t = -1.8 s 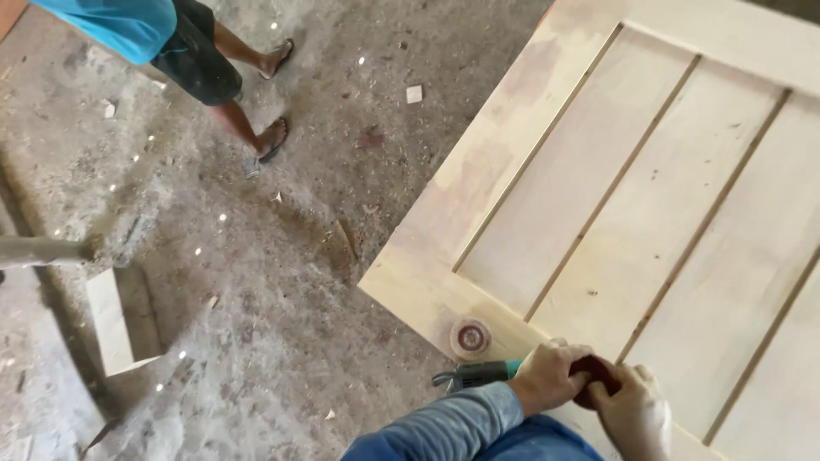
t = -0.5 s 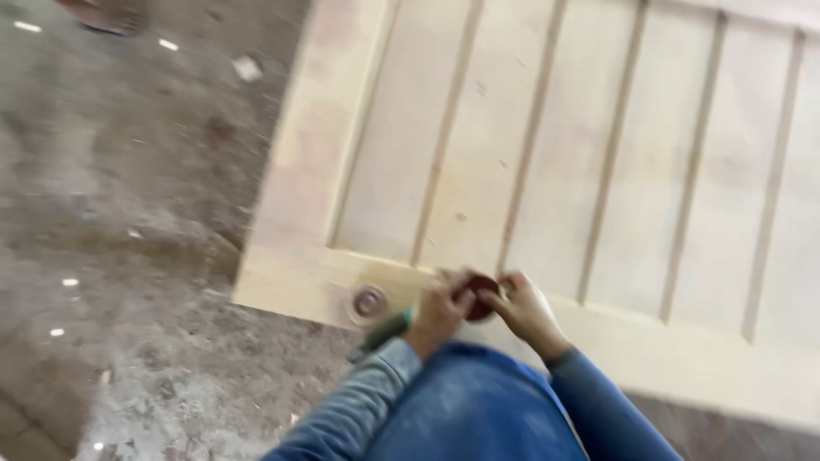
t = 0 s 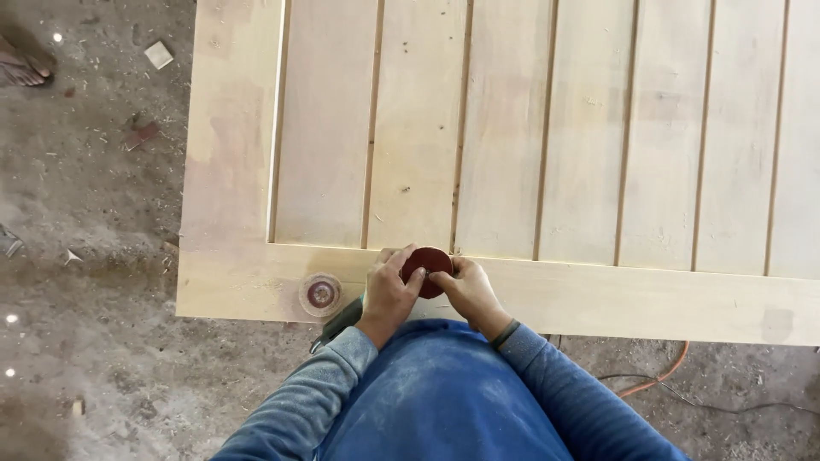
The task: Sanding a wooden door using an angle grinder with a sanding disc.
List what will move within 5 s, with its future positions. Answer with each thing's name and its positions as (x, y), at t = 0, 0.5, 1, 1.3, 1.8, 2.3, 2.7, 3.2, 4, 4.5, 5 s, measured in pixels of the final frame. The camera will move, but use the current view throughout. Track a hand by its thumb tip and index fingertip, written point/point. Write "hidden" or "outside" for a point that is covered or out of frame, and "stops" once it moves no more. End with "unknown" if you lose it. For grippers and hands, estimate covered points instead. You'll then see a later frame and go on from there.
teal angle grinder: (351, 316) (410, 296) (358, 293) (340, 297) (346, 290) (349, 294) (343, 296) (342, 295) (394, 295) stops
left hand: (421, 268)/(413, 244) (425, 268)/(430, 242) (424, 266)/(420, 242) (427, 263)/(435, 239) (429, 265)/(433, 246) (424, 269)/(425, 244) (429, 265)/(433, 243) (423, 264)/(422, 246) stops
right hand: (435, 272)/(434, 266) (433, 279)/(432, 271) (436, 271)/(431, 269) (436, 270)/(443, 264) (440, 269)/(442, 261) (437, 271)/(447, 262) (446, 265)/(452, 253) (456, 271)/(458, 263) (432, 275)/(430, 270) (437, 271)/(445, 265) (429, 273)/(446, 265)

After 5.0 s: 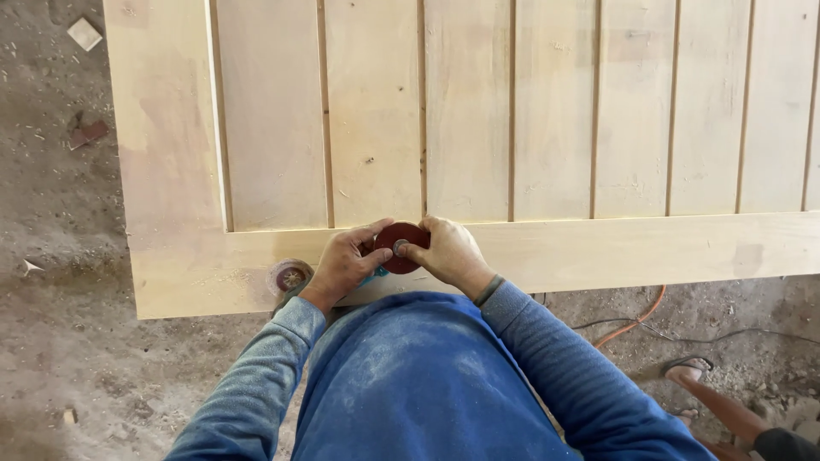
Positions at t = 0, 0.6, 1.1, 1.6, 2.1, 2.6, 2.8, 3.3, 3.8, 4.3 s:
teal angle grinder: (372, 274) (369, 277) (374, 269) (376, 263) (382, 252) stops
dark red sanding disc: (401, 247) (398, 251) (411, 268) (414, 243) (414, 233) (419, 229) (419, 230) (421, 240) stops
left hand: (390, 255)/(391, 221) (390, 258)/(391, 225) (391, 289)/(399, 239) (410, 264)/(387, 228) (412, 255)/(384, 223) (414, 255)/(385, 221) (415, 263)/(387, 226) (412, 265)/(388, 233) (411, 265)/(386, 231) (412, 266)/(382, 231)
right hand: (399, 251)/(417, 240) (397, 251)/(407, 230) (421, 272)/(412, 250) (418, 244)/(439, 227) (420, 251)/(419, 249) (426, 231)/(432, 232) (426, 244)/(427, 243) (429, 235)/(433, 233) (422, 237)/(418, 255) (416, 249)/(419, 252)

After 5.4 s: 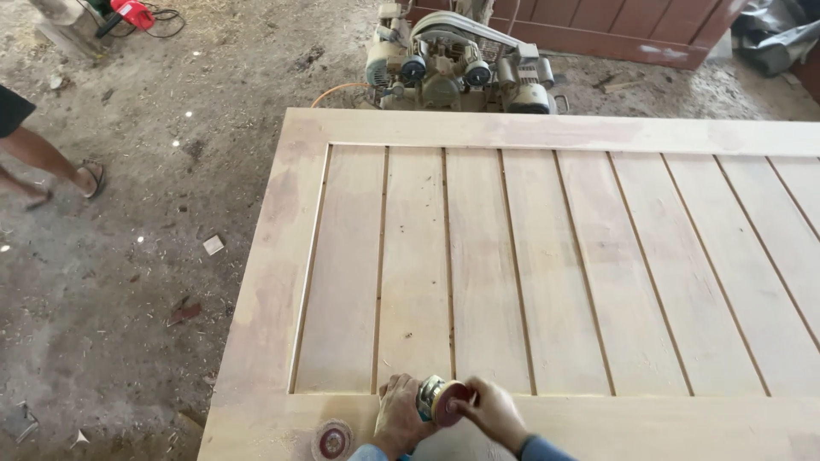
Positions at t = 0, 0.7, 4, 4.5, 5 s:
teal angle grinder: (423, 407) (418, 404) (423, 395) (409, 407) (437, 420)
dark red sanding disc: (452, 403) (446, 393) hidden (422, 375) (446, 364)
left hand: (447, 422)/(427, 390) (443, 415)/(421, 375) unknown
right hand: (451, 397)/(455, 394) (448, 383)/(449, 384) (438, 366)/(445, 376) (501, 356)/(486, 368) (465, 424)/(459, 424)

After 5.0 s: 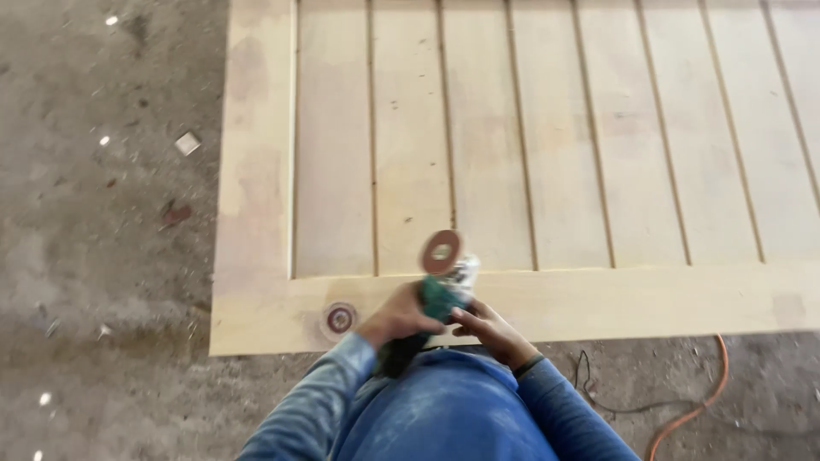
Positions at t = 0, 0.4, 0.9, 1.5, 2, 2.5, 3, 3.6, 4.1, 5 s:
teal angle grinder: (433, 305) (484, 310) (529, 306) (645, 283) (686, 272) (724, 276) outside outside (796, 201) (590, 248)
dark red sanding disc: (442, 252) (491, 252) (538, 246) (635, 219) (660, 198) (710, 196) outside outside (720, 188) (547, 255)
worn pale sanding disc: (340, 319) (340, 319) (387, 383) hidden hidden hidden hidden hidden hidden hidden
left hand: (441, 327)/(437, 293) (460, 327)/(451, 286) (385, 341)/(392, 329) (589, 304)/(567, 276) (686, 365)/(669, 336) (616, 402)/(604, 379) (434, 417)/(436, 428) (490, 417)/(491, 426) (552, 355)/(532, 360) (560, 304)/(527, 322)
right hand: (461, 307)/(455, 308) (497, 303)/(475, 277) (540, 297)/(523, 279) (656, 275)/(621, 264) (704, 255)/(650, 249) (756, 250)/(695, 247) outside outside (783, 203)/(762, 189) (588, 266)/(579, 234)

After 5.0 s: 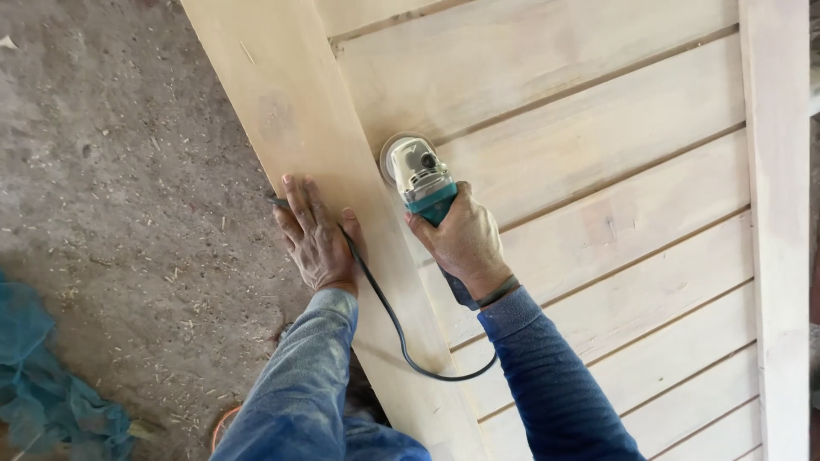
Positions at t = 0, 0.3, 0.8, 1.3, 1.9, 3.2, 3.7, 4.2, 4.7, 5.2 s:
teal angle grinder: (436, 211) (440, 222) (457, 271) (479, 306) (560, 265) (658, 192) (558, 212) (464, 253) (538, 236) (501, 227)
dark red sanding disc: (405, 158) (409, 168) (431, 220) (451, 255) (538, 214) (654, 145) (543, 163) (443, 210) (512, 187) (477, 182)
right hand: (409, 214)/(450, 194) (410, 227)/(452, 207) (428, 276)/(469, 254) (456, 312)/(490, 291) (531, 261)/(563, 253) (638, 177)/(654, 182) (538, 210)/(566, 202) (454, 270)/(483, 238) (504, 247)/(534, 226) (488, 248)/(515, 217)

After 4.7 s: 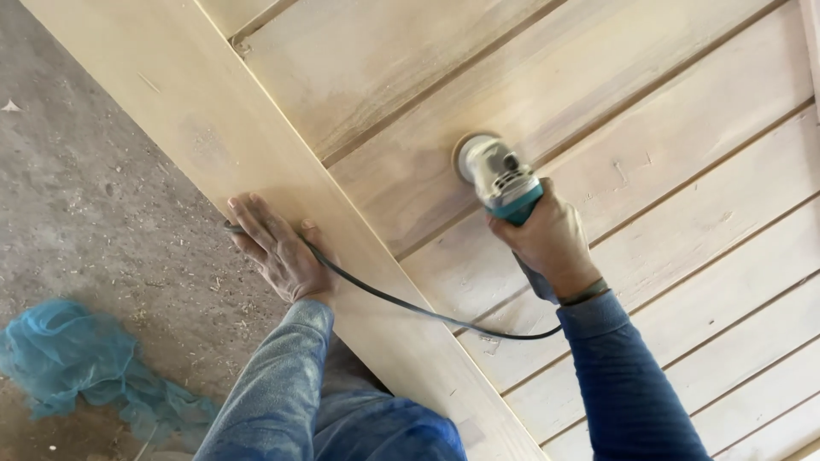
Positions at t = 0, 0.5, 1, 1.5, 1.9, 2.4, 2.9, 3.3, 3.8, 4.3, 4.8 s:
teal angle grinder: (518, 207) (475, 205) (642, 83) (512, 134) (429, 184) (436, 197) (494, 149) (443, 178) (620, 68) (714, 0) outside
dark red sanding disc: (478, 158) (437, 161) (622, 23) (478, 74) (391, 136) (396, 158) (458, 94) (407, 135) (583, 12) outside outside
left hand: (307, 224)/(249, 197) (306, 218)/(251, 194) (306, 221)/(247, 196) (308, 219)/(250, 197) (311, 222)/(254, 197) (312, 225)/(254, 199) (313, 222)/(256, 196) (314, 222)/(264, 197) (335, 127)/(294, 90) (407, 102)/(361, 69) (404, 93)/(365, 65)
right hand: (479, 228)/(513, 196) (462, 232)/(490, 189) (601, 79)/(624, 70) (481, 136)/(521, 115) (412, 198)/(449, 165) (426, 225)/(453, 180) (465, 156)/(504, 130) (435, 204)/(461, 162) (585, 79)/(626, 58) outside outside

